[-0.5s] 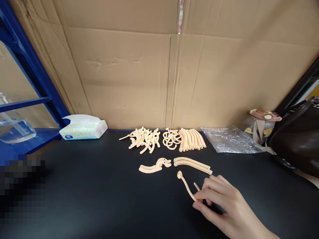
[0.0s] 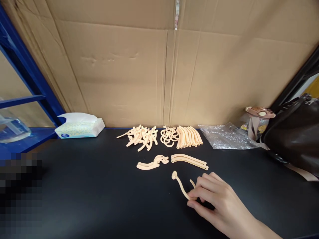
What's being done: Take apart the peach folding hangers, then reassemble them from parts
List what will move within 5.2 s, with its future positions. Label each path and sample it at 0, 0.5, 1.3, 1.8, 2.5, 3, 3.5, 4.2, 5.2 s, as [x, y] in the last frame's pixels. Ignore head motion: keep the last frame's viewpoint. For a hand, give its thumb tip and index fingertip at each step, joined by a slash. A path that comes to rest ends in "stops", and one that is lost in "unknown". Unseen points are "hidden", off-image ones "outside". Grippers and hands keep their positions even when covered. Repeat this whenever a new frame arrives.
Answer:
peach hanger hook: [184, 191] [182, 182] [179, 169] [177, 164] [184, 168] [184, 169] [185, 167] [184, 149] [187, 151]

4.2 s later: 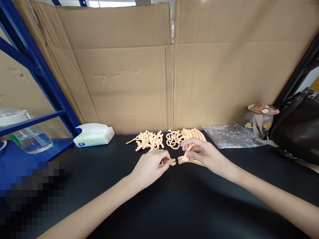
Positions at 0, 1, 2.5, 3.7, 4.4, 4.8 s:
peach hanger hook: [189, 149] [192, 151] [192, 154] [189, 159] stops
peach curved hanger arm: [194, 161] [194, 161] [194, 165] [177, 190] [171, 175] [161, 176]
left hand: [171, 161]/[167, 166] [170, 170]/[174, 165] [179, 185]/[186, 177] [182, 189]/[181, 183] [167, 180]/[178, 175] [178, 180]/[179, 178]
right hand: [186, 151]/[182, 149] [190, 152]/[187, 151] [188, 155]/[188, 154] [187, 155]/[184, 155] [187, 156]/[185, 156] [186, 158]/[182, 155]

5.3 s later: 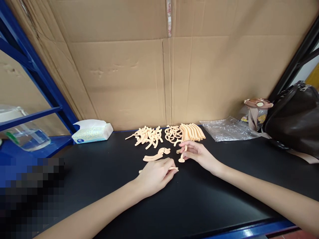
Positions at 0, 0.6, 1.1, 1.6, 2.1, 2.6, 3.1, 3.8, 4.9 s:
left hand: [175, 169]/[173, 173] [174, 171]/[171, 173] [175, 171]/[172, 172] [172, 166]/[166, 172] [172, 165]/[169, 168] [173, 166]/[169, 168] [172, 167]/[166, 175] [175, 169]/[170, 174] [175, 172]/[172, 172]
right hand: [182, 153]/[179, 147] [181, 154]/[179, 152] [181, 154]/[179, 152] [181, 155]/[179, 153] [181, 155]/[179, 153] [183, 156]/[180, 149] [183, 156]/[180, 150] [182, 160]/[179, 158] [182, 161]/[181, 162]

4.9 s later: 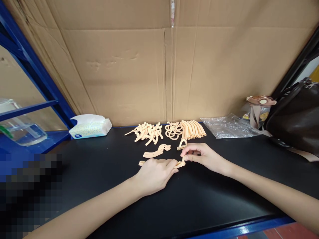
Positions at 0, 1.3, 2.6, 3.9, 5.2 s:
peach hanger hook: [185, 148] [185, 147] [187, 147] [185, 148] [179, 151]
peach curved hanger arm: [160, 164] [160, 163] [161, 164] [162, 165] [161, 181]
right hand: [183, 158]/[182, 159] [183, 157]/[181, 157] [184, 158]/[183, 159] [183, 160]/[182, 161] [188, 144]/[186, 140]

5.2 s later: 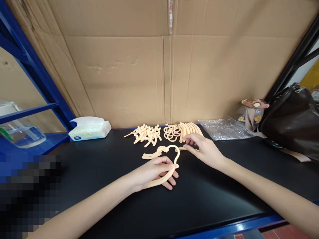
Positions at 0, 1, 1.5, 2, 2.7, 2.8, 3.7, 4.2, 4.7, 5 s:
peach hanger hook: [177, 153] [171, 146] [170, 144] [172, 147] [174, 151] [174, 151] [177, 151] [182, 153] [177, 149] [178, 149]
peach curved hanger arm: [159, 181] [156, 177] [154, 177] [154, 178] [152, 182] [153, 182] [159, 178] [152, 174] [153, 171] [153, 171]
peach curved hanger arm: [190, 149] [187, 154] [195, 163] [191, 162] [192, 164] [191, 164] [193, 168] [193, 166] [185, 148] [182, 148]
left hand: [178, 165]/[174, 170] [173, 156]/[173, 156] [171, 154]/[174, 156] [172, 157]/[178, 158] [176, 164]/[176, 167] [176, 165]/[176, 168] [177, 162]/[177, 174] [173, 172]/[173, 172] [175, 166]/[169, 170] [176, 168]/[170, 171]
right hand: [186, 146]/[184, 141] [185, 149]/[182, 151] [185, 162]/[187, 165] [182, 164]/[187, 168] [181, 168]/[185, 169] [180, 171]/[185, 170] [178, 169]/[184, 174] [179, 171]/[187, 172] [185, 159]/[183, 159] [182, 161]/[175, 153]

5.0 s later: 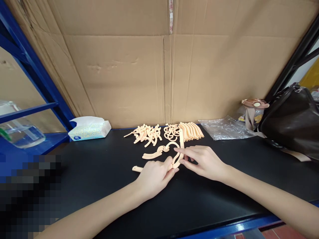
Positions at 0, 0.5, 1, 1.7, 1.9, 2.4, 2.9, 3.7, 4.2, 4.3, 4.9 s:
peach hanger hook: [178, 149] [184, 150] [187, 151] [187, 153] [187, 154] [187, 154] hidden hidden [196, 149] [196, 149] [192, 147]
peach curved hanger arm: [154, 171] [167, 176] [183, 170] [187, 166] [187, 166] [187, 167] [187, 167] [189, 163] stops
peach curved hanger arm: [182, 147] [185, 150] [186, 146] [186, 150] [185, 151] [184, 153] [186, 153] [190, 150] [191, 145] [191, 144] [188, 142]
peach hanger end clip: [156, 154] [156, 154] [156, 154] [156, 154] [156, 154] [156, 154] [157, 155] [158, 154] [160, 159] [161, 161] [161, 166]
left hand: [176, 167]/[170, 171] [179, 177]/[174, 173] [177, 172]/[173, 171] [172, 166]/[174, 168] [173, 168]/[174, 169] [174, 166]/[175, 165] [161, 154]/[164, 150] [159, 151]/[165, 147] [170, 158]/[167, 155] [171, 160]/[166, 161] [173, 166]/[166, 168]
right hand: [182, 161]/[175, 152] [184, 155]/[185, 155] [196, 151]/[188, 154] [196, 150]/[191, 156] [196, 152]/[191, 157] [195, 151]/[190, 156] [180, 170]/[180, 165] [183, 163]/[186, 167] [183, 162]/[185, 166] [183, 162]/[185, 165] [181, 165]/[183, 167]

